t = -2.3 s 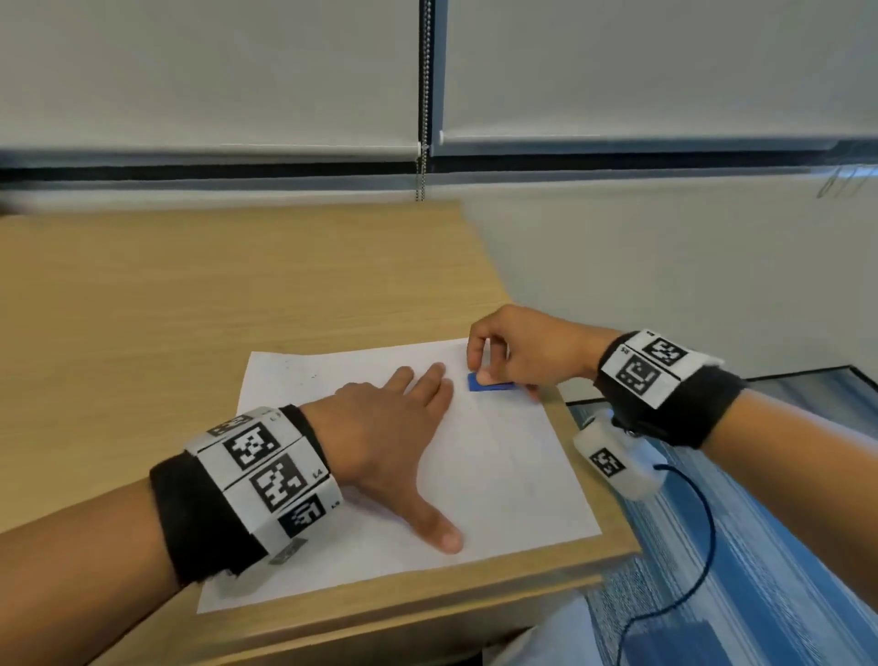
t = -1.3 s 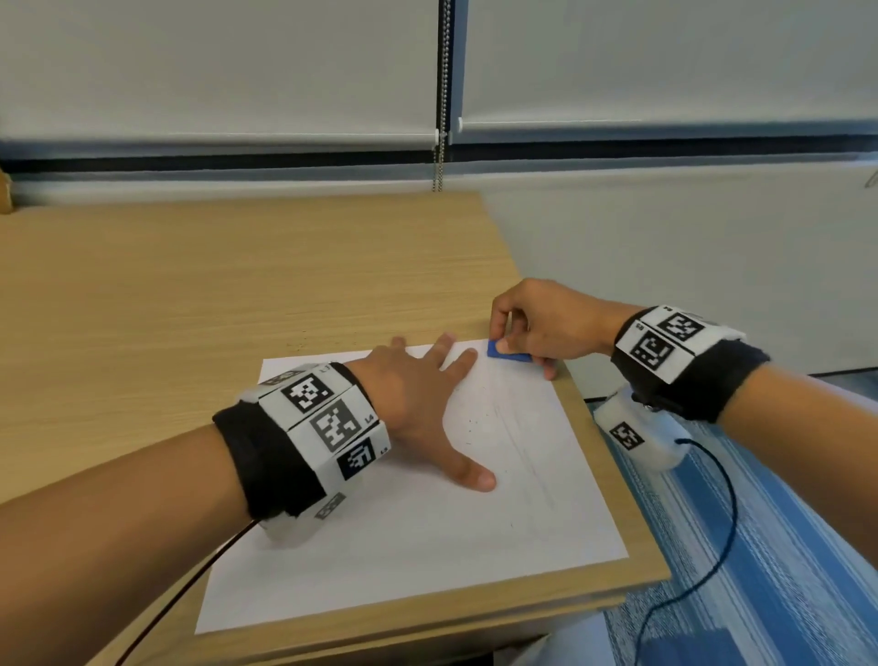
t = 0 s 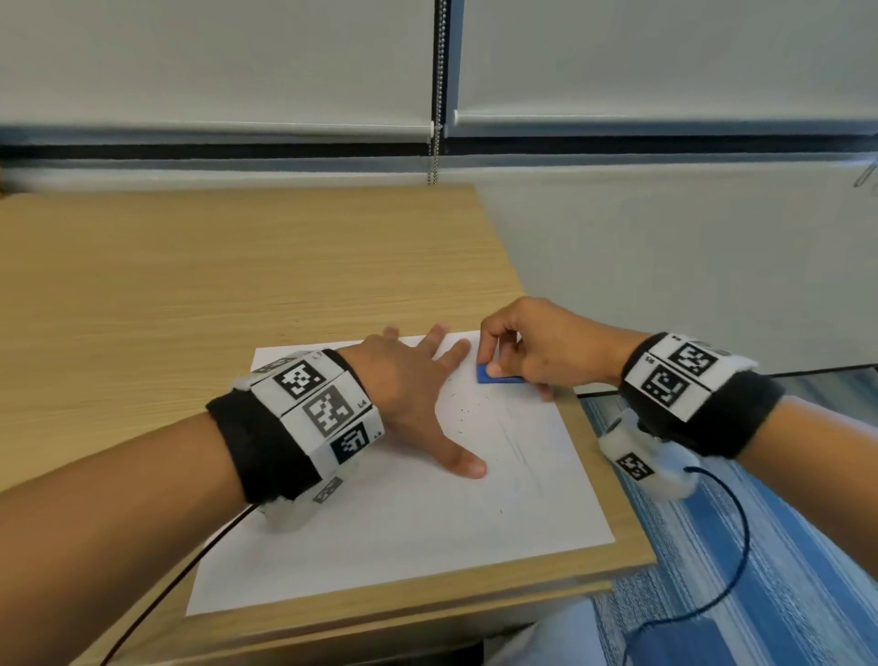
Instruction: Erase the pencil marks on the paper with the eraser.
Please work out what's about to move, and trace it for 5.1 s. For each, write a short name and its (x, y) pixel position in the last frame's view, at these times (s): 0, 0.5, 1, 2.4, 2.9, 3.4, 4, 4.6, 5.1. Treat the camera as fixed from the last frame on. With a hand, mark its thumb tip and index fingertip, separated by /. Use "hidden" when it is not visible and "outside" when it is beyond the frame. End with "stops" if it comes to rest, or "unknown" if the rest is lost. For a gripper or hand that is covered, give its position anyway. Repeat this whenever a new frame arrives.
blue eraser: (499, 375) (535, 446) (512, 406) (551, 505) (524, 395) (501, 360) (516, 383) (530, 397) (536, 411)
right hand: (486, 368)/(484, 370) (517, 439)/(513, 444) (498, 395)/(493, 398) (530, 495)/(528, 498) (507, 384)/(507, 385) (486, 353)/(484, 355) (502, 370)/(500, 373) (511, 385)/(514, 388) (521, 398)/(520, 403)

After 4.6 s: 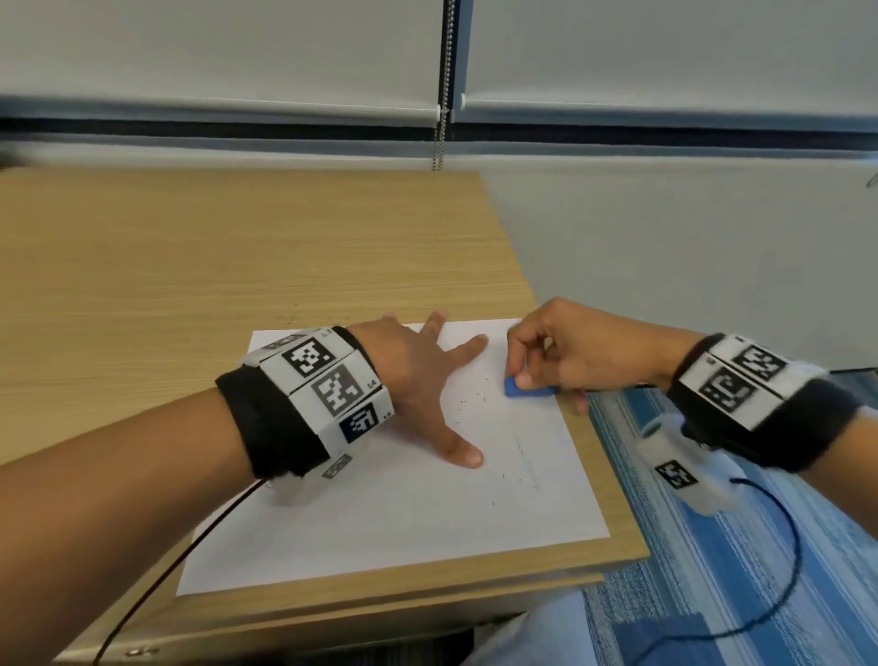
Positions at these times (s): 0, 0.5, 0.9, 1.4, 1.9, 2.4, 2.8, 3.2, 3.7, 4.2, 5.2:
blue eraser: (528, 389) (534, 403) (520, 363) (518, 384) (532, 438) (527, 404) (534, 415) (531, 424) (525, 456) (509, 430) (464, 285)
left hand: (485, 463)/(484, 331) (479, 464)/(484, 333) (480, 463)/(481, 331) (481, 465)/(481, 330) (478, 465)/(481, 330) (480, 465)/(482, 331) (478, 463)/(481, 330) (481, 465)/(482, 330) (477, 467)/(481, 330) (478, 467)/(480, 329) (369, 373)/(366, 273)
right hand: (510, 376)/(513, 379) (519, 389)/(519, 394) (506, 348)/(503, 350) (505, 374)/(500, 378) (509, 422)/(507, 429) (514, 394)/(509, 402) (521, 398)/(516, 409) (520, 415)/(512, 423) (514, 441)/(501, 433) (495, 424)/(504, 425) (463, 293)/(472, 286)

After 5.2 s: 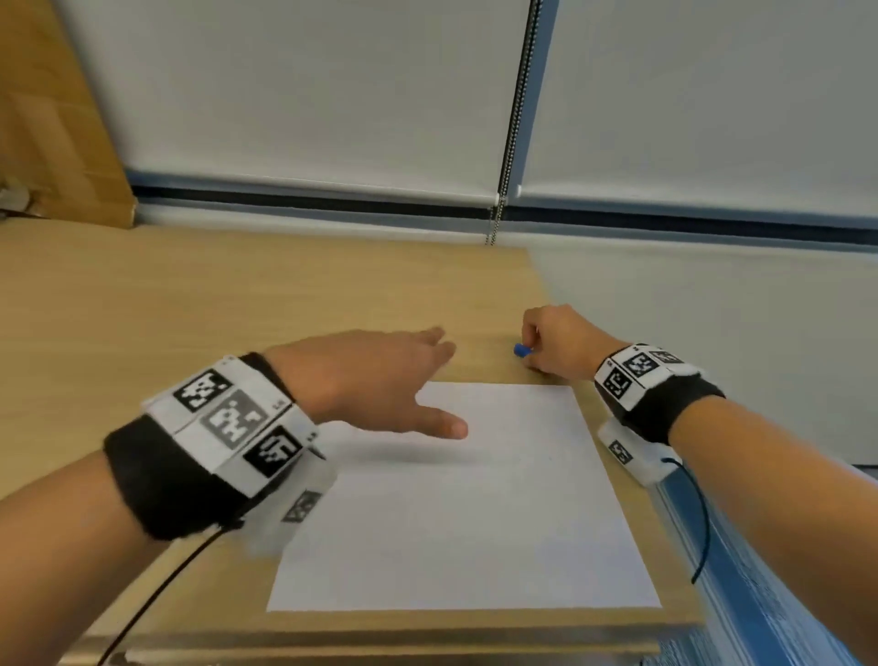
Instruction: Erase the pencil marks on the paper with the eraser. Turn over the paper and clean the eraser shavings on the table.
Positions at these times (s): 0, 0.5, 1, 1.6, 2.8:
blue eraser: (525, 350) (531, 362) hidden hidden (519, 256)
white sheet of paper: (457, 485) (461, 483) (461, 455) (429, 308) (446, 239)
dark eraser shavings: (530, 472) (530, 472) (515, 435) (513, 454) (513, 454)
left hand: (458, 422)/(451, 336) (322, 419)/(315, 406) (329, 363)/(307, 384) (290, 245)/(282, 256) (354, 175)/(351, 178)
right hand: (524, 357)/(532, 352) (560, 414)/(552, 388) (580, 350)/(570, 345) (593, 258)/(584, 247) (520, 264)/(531, 273)

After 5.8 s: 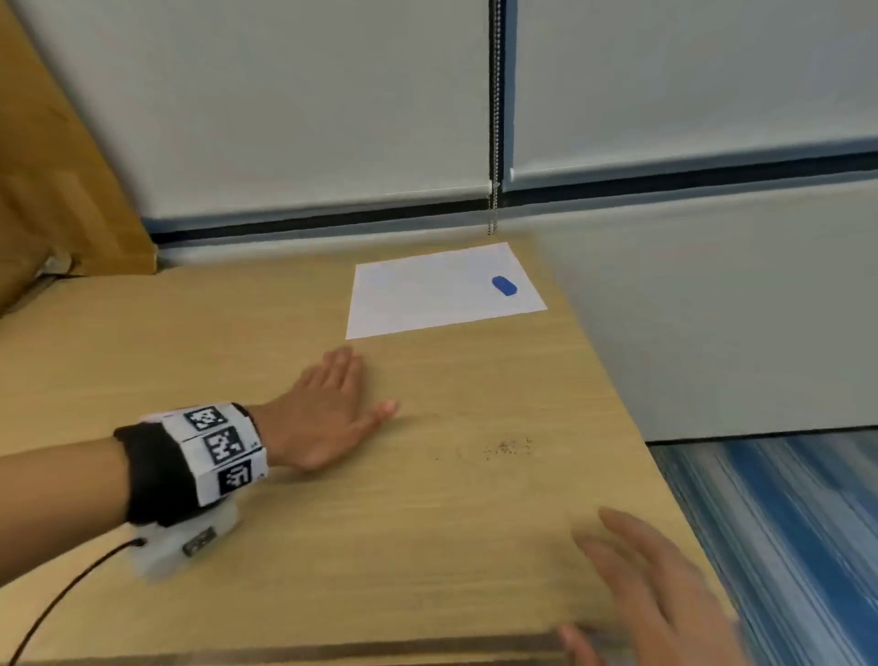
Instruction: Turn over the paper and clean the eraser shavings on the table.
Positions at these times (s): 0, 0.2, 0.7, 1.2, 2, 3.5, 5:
dark eraser shavings: (508, 448) (508, 448) (508, 448) (508, 448) (530, 457) (595, 456) (594, 459)

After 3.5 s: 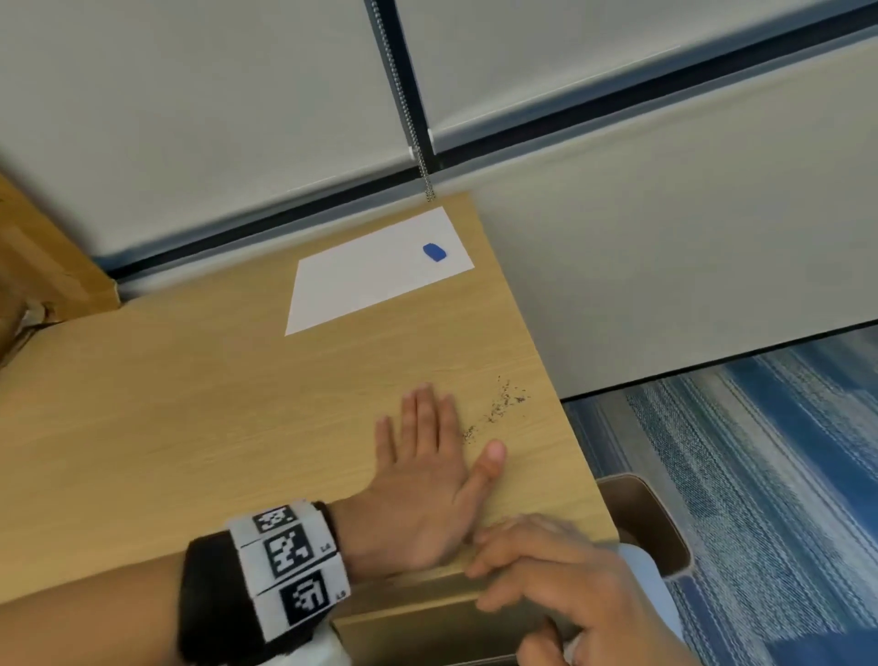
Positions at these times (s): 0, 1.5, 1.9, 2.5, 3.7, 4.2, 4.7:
beige waste bin: (642, 527) (642, 527) (664, 484) (706, 404) (686, 395) (687, 387) (682, 395)

